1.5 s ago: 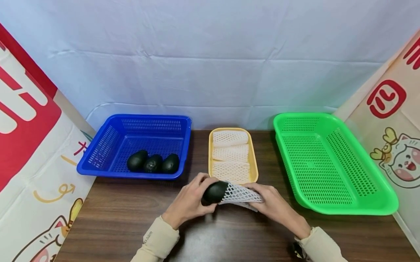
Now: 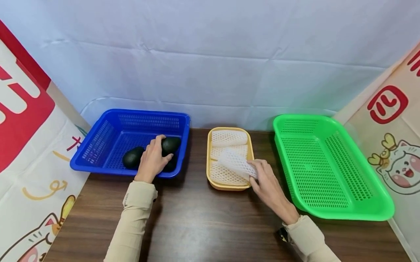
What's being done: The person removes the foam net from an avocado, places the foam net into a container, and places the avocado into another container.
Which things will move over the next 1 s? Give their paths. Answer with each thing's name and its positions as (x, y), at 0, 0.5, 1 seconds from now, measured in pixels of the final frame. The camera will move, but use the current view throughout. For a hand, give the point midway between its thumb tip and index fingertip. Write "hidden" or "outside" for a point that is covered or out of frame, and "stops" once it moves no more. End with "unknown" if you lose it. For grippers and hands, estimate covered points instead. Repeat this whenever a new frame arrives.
dark green avocado: (170, 145) (169, 136) (169, 136)
white foam net sleeve: (237, 163) (230, 163) (229, 168)
right hand: (254, 168) (250, 159) (252, 159)

